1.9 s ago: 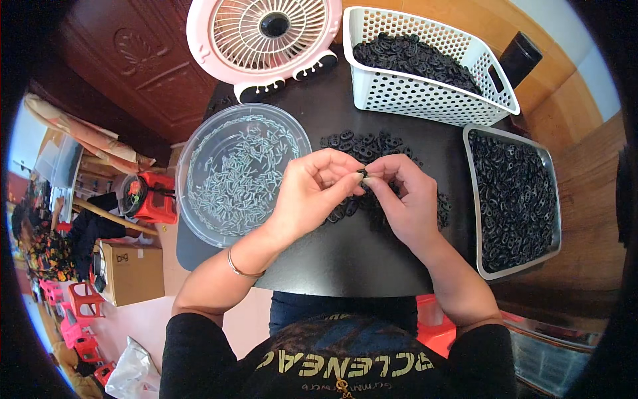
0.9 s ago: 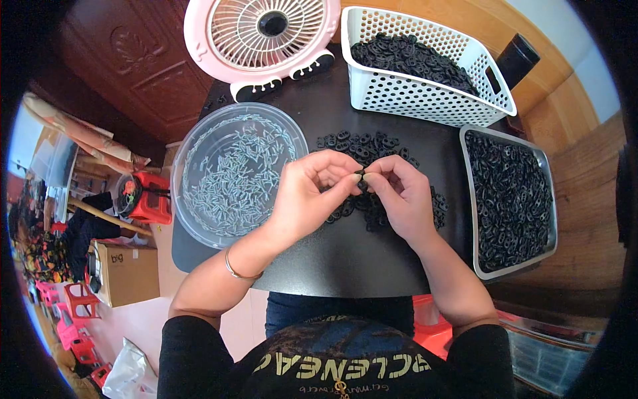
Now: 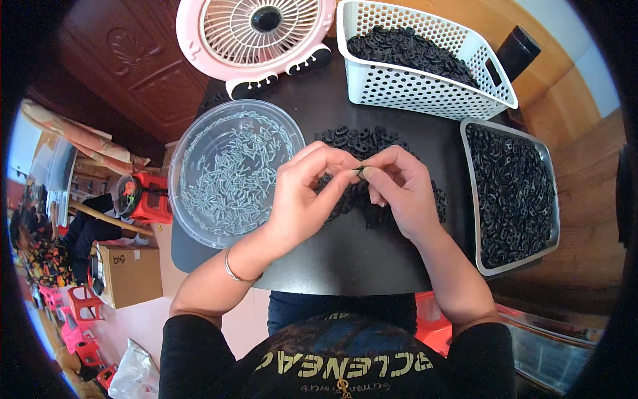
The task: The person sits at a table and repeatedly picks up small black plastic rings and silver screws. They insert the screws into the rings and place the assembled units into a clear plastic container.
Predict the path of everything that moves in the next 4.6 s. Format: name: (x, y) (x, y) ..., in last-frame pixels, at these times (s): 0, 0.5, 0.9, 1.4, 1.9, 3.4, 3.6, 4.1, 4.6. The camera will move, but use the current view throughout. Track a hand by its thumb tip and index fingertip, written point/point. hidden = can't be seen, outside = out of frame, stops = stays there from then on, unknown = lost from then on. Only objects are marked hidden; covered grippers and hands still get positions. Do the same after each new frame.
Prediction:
black plastic oval ring: (360, 170) (359, 165) (362, 170) (340, 153) (346, 157) (356, 165) (357, 166) (357, 165) (354, 162)
black plastic oval ring: hidden hidden hidden (338, 179) (358, 169) (359, 165) (360, 165) (359, 164) (356, 162)
left hand: (347, 172)/(350, 162) (348, 169)/(348, 159) (347, 175)/(347, 165) (330, 151)/(327, 139) (334, 154)/(334, 143) (344, 167)/(343, 157) (344, 169)/(344, 159) (350, 172)/(347, 163) (344, 166)/(347, 155)
right hand: (366, 174)/(364, 167) (368, 173)/(365, 159) (375, 172)/(373, 159) (356, 198)/(343, 184) (371, 180)/(361, 164) (371, 170)/(364, 150) (372, 169)/(366, 150) (370, 170)/(364, 153) (359, 177)/(361, 156)

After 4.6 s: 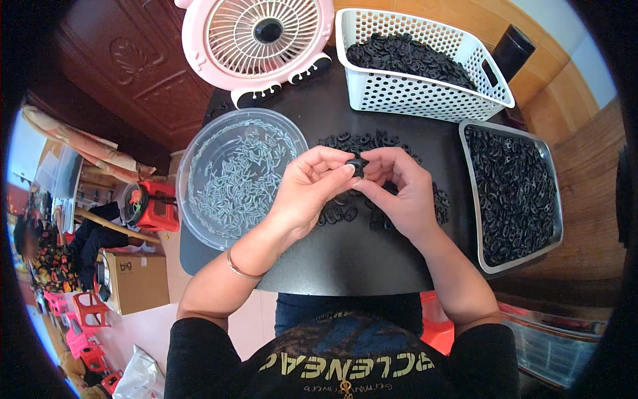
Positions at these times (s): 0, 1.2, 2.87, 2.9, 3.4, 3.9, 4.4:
black plastic oval ring: (357, 166) (361, 169) (364, 182) (364, 181) (391, 62) (352, 127) (350, 125)
black plastic oval ring: (359, 166) (362, 169) (365, 183) (365, 182) (391, 63) (352, 128) (350, 126)
left hand: (347, 170)/(350, 159) (352, 174)/(349, 161) (352, 182)/(347, 180) (352, 182)/(346, 179) (260, 157)/(261, 142) (259, 167)/(259, 164) (256, 168)/(256, 164)
right hand: (362, 180)/(364, 160) (371, 173)/(373, 164) (358, 193)/(361, 170) (358, 192)/(361, 170) (376, 86)/(381, 62) (350, 142)/(351, 113) (345, 142)/(344, 109)

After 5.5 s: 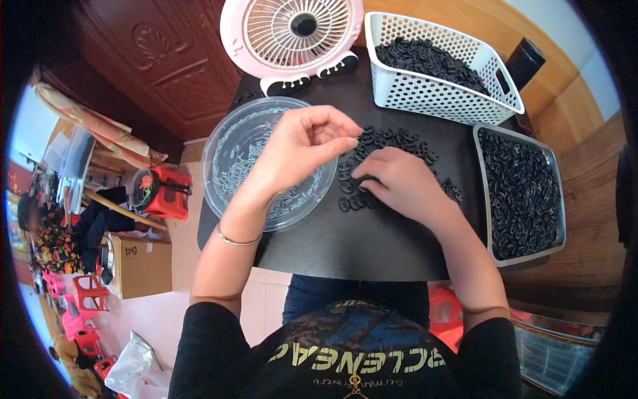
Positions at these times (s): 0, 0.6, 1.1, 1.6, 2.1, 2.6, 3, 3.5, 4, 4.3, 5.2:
black plastic oval ring: (360, 181) (360, 169) (381, 163) (379, 164) (379, 161) (382, 159) (381, 160) (381, 162) (383, 156) (379, 160) (379, 166)
small silver screw: (359, 138) (358, 146) (374, 159) (376, 164) (376, 163) (380, 164) (380, 163) (379, 166) (380, 161) (377, 159) hidden
left hand: (353, 141)/(355, 134) (355, 147)/(352, 140) (367, 162)/(363, 150) (370, 166)/(368, 151) (370, 166)/(369, 152) (373, 165)/(370, 149) (371, 157)/(374, 160) (374, 159)/(373, 160) (371, 152)/(372, 162) (371, 153)/(371, 163) (371, 166)/(370, 166)
right hand: (369, 184)/(365, 176) (370, 170)/(366, 167) (391, 163)/(382, 154) (388, 168)/(385, 156) (386, 168)/(385, 159) (390, 165)/(388, 155) (389, 165)/(387, 153) (388, 165)/(385, 156) (389, 162)/(388, 152) (387, 167)/(386, 158) (387, 167)/(383, 161)

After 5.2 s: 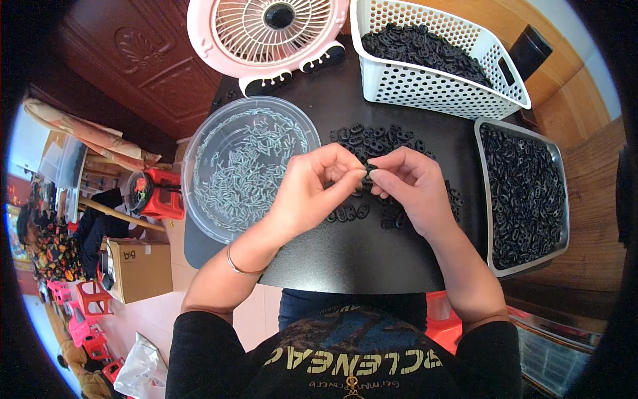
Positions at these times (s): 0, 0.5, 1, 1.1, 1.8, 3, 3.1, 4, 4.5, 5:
black plastic oval ring: (368, 173) (367, 168) (367, 173) (367, 173) (372, 165) (388, 150) (395, 146) (392, 178) (384, 183) (385, 177)
black plastic oval ring: hidden hidden hidden hidden hidden (357, 191) (355, 190) (377, 184) (378, 184) (380, 177)
left hand: (359, 173)/(357, 173) (358, 164)/(356, 178) (358, 171)/(356, 174) (357, 173)/(354, 176) (364, 181)/(361, 163) (356, 177)/(354, 166) (354, 192)/(356, 177) (369, 186)/(375, 171) (373, 182)/(384, 170) (369, 180)/(378, 162)
right hand: (377, 174)/(373, 167) (376, 172)/(374, 162) (376, 174)/(373, 164) (376, 175)/(373, 165) (379, 166)/(378, 156) (393, 157)/(388, 145) (399, 150)/(394, 140) (398, 185)/(394, 169) (393, 188)/(389, 173) (395, 183)/(396, 168)

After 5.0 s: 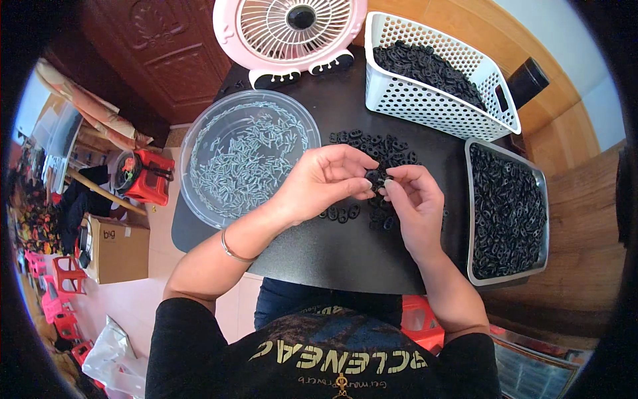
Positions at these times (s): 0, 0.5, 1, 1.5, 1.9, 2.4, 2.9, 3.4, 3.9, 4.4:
left hand: (364, 180)/(373, 165) (364, 182)/(372, 166) (364, 182)/(373, 166) (366, 185)/(372, 170) (368, 190)/(374, 175) (365, 187)/(373, 175) (362, 174)/(369, 169) (361, 174)/(361, 175) (360, 174)/(356, 176) (361, 177)/(351, 176)
right hand: (387, 186)/(389, 173) (385, 187)/(388, 173) (387, 185)/(387, 174) (385, 187)/(386, 179) (383, 191)/(385, 181) (381, 189)/(384, 181) (376, 190)/(378, 167) (369, 197)/(370, 169) (368, 197)/(367, 172) (366, 200)/(366, 174)

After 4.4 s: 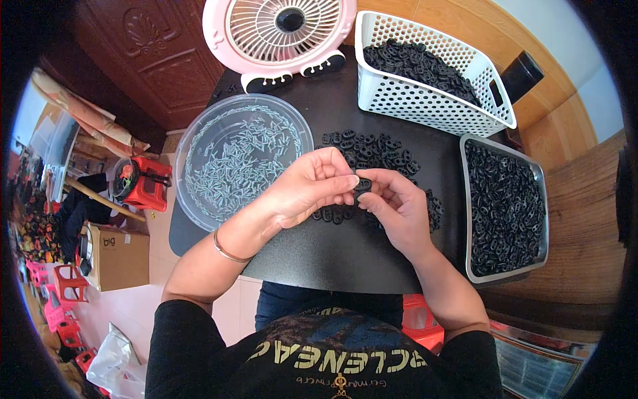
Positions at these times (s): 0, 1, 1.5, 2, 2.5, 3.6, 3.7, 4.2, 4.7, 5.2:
black plastic oval ring: (363, 186) (363, 187) (365, 189) (368, 192) (368, 192) (403, 58) (405, 28) hidden hidden hidden
black plastic oval ring: (363, 185) (363, 187) (365, 189) (368, 192) (368, 192) (403, 58) (405, 28) hidden hidden hidden
left hand: (354, 177)/(345, 177) (353, 184)/(354, 170) (352, 186)/(353, 168) (356, 188)/(356, 172) (355, 192)/(354, 178) (284, 137)/(286, 122) (264, 142)/(266, 136) (260, 159)/(262, 155) stops
right hand: (361, 201)/(360, 174) (361, 200)/(361, 176) (360, 201)/(363, 177) (358, 204)/(366, 178) (358, 205)/(365, 181) (379, 93)/(395, 68) (408, 41)/(435, 24) (387, 147)/(391, 127) (392, 208)/(389, 196) (380, 228)/(374, 223)

